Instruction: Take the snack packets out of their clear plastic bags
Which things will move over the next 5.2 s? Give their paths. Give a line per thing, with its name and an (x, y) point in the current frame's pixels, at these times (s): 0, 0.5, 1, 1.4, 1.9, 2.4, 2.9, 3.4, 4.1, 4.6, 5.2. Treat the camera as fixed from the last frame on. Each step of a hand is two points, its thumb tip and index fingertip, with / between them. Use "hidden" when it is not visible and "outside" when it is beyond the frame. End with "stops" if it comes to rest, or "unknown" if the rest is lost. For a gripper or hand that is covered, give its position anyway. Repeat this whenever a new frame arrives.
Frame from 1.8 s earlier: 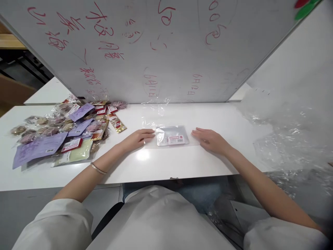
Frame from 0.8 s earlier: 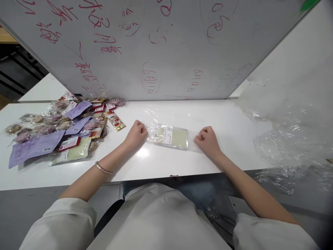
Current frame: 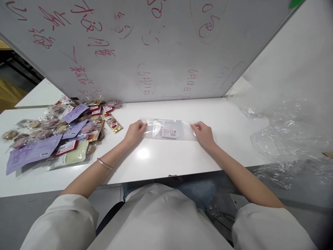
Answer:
green and silver snack packet: (169, 130) (169, 129) (170, 112) (169, 115) (176, 122) (240, 95) hidden hidden hidden hidden hidden
clear plastic wrapper: (168, 129) (167, 129) (170, 112) (169, 115) (176, 121) (240, 95) hidden hidden hidden hidden hidden
large clear plastic sheet: hidden hidden hidden hidden hidden hidden hidden (276, 97) (218, 104) (182, 120) (148, 103)
left hand: (146, 125)/(144, 128) (152, 138)/(155, 126) (159, 124)/(160, 110) (161, 116)/(163, 118) (176, 121)/(177, 121) (173, 119)/(177, 122) (159, 120)/(164, 124) (162, 123)/(164, 127) (192, 120)/(192, 120) (141, 94)/(143, 99) (113, 58)/(128, 61)
right hand: (192, 125)/(193, 128) (187, 138)/(180, 122) (183, 117)/(185, 100) (178, 119)/(178, 103) (179, 118)/(180, 114) (244, 89)/(243, 92) (240, 88)/(244, 88) (279, 95)/(278, 91) (197, 117)/(198, 123) (235, 108)/(259, 98) (187, 98)/(192, 106)

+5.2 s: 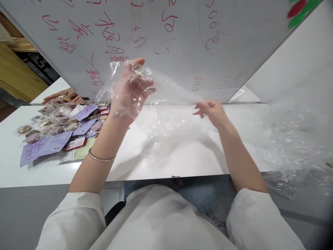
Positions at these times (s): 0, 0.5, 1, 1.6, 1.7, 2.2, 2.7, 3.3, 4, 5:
large clear plastic sheet: (164, 104) (178, 134) (169, 136) (164, 138) (164, 138) (164, 138) (164, 138) (164, 138) (172, 139) (174, 136)
gold and red snack packet: (119, 123) (119, 123) (119, 123) (118, 116) (120, 115) (173, 143) stops
gold and orange snack packet: (103, 130) (103, 130) (103, 130) (103, 130) (103, 130) (103, 130) (111, 123) (172, 141) stops
left hand: (132, 64)/(144, 67) (129, 97)/(150, 109) (144, 132)/(144, 121) (125, 124)/(118, 121) (123, 123)/(121, 121) (159, 145)/(163, 138) (104, 130)/(107, 129) (137, 140)/(150, 133) (131, 157)/(140, 148) (136, 153)/(140, 146)

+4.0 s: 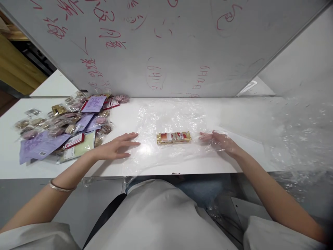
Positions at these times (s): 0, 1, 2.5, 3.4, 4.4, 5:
large clear plastic sheet: (173, 136) (175, 133) (170, 122) (169, 123) (171, 127) (168, 124)
gold and red snack packet: (174, 140) (173, 140) (170, 136) (170, 133) (171, 127) (169, 124)
gold and orange snack packet: (174, 137) (173, 137) (170, 134) (170, 128) (171, 126) (169, 121)
left hand: (130, 153)/(140, 144) (135, 148)/(140, 142) (146, 139)/(150, 130) (143, 141)/(149, 131) (151, 128)/(156, 126) (153, 129)/(153, 126)
right hand: (210, 134)/(201, 141) (196, 132)/(197, 130) (196, 138)/(189, 124) (196, 141)/(187, 131) (192, 123)/(186, 120) (191, 122)/(186, 116)

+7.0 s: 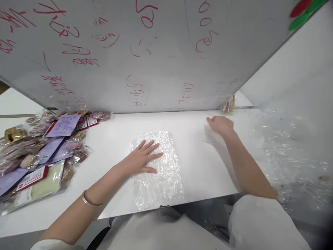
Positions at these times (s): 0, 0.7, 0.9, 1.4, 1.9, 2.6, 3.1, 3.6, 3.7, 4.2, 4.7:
crinkled clear plastic bag: (156, 169) (160, 174) (149, 166) (158, 169) (161, 163) (163, 162) (158, 152) (159, 146) (158, 147) (159, 149) (158, 152)
small purple snack packet: (64, 126) (64, 126) (64, 126) (64, 126) (65, 120) (164, 166) (164, 167) (165, 161) (164, 162) (159, 154) (158, 153)
left hand: (157, 172)/(164, 154) (136, 154)/(138, 152) (128, 165)/(130, 160) (104, 163)/(107, 161) (64, 129)/(64, 127) (156, 181)/(163, 164) (144, 156)/(155, 164) (152, 171)/(162, 157) (150, 168)/(161, 157) (148, 152)/(152, 146) (142, 155)/(147, 146)
right hand: (207, 118)/(210, 123) (148, 188)/(143, 169) (159, 169)/(155, 171) (157, 137)/(162, 125) (149, 148)/(151, 133) (192, 171)/(186, 153) (175, 159)/(177, 167) (176, 159)/(177, 150) (174, 174)/(171, 157) (171, 147)/(172, 145) (170, 150)/(167, 144)

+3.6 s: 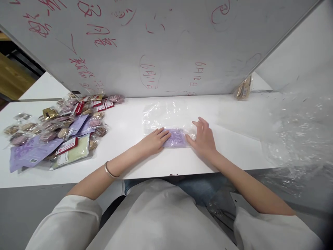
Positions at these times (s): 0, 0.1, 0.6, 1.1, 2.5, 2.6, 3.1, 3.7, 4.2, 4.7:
crinkled clear plastic bag: (169, 126) (168, 126) (168, 129) (168, 131) (168, 115) (174, 116) (255, 92) hidden hidden hidden
small purple snack packet: (175, 138) (173, 138) (168, 133) (168, 131) (168, 115) (174, 116) (255, 92) hidden hidden hidden
smooth clear plastic bag: hidden hidden hidden hidden hidden hidden hidden (233, 113) (221, 117) (199, 126)
left hand: (162, 147)/(171, 136) (161, 144)/(171, 135) (159, 130)/(162, 126) (154, 131)/(158, 125) (160, 117)/(158, 100) (167, 117)/(164, 101) (166, 120)/(170, 118) (166, 122)/(169, 117) (170, 121)/(172, 121) (155, 116)/(160, 117)
right hand: (185, 136)/(186, 129) (183, 149)/(181, 134) (181, 127)/(182, 125) (180, 127)/(177, 123) (175, 107)/(171, 108) (179, 111)/(175, 111) (249, 82)/(253, 83) (228, 94)/(236, 96) (193, 115)/(191, 111) (176, 133)/(177, 122)

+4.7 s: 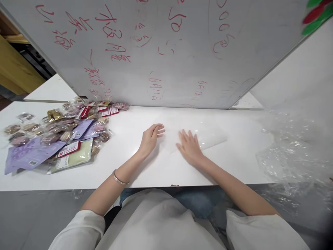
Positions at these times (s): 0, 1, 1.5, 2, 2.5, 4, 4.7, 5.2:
smooth clear plastic bag: (200, 138) (201, 99) (174, 133) (168, 139) (169, 144) (167, 140) (162, 142) (164, 143)
small round wrapped snack: hidden (94, 119) (166, 136) (170, 140) (169, 142) (168, 147) (165, 151) (167, 147)
left hand: (161, 126)/(164, 127) (111, 122)/(105, 118) (156, 137)/(164, 132) (165, 142)/(171, 137) (167, 147)/(171, 138) (162, 151)/(169, 144) (159, 158)/(165, 147) (160, 154)/(166, 144)
right hand: (178, 143)/(179, 133) (209, 108)/(203, 97) (176, 117)/(177, 118) (192, 153)/(188, 157) (191, 157)/(187, 158) (176, 149)/(178, 145) (171, 161)/(167, 149) (175, 150)/(172, 141)

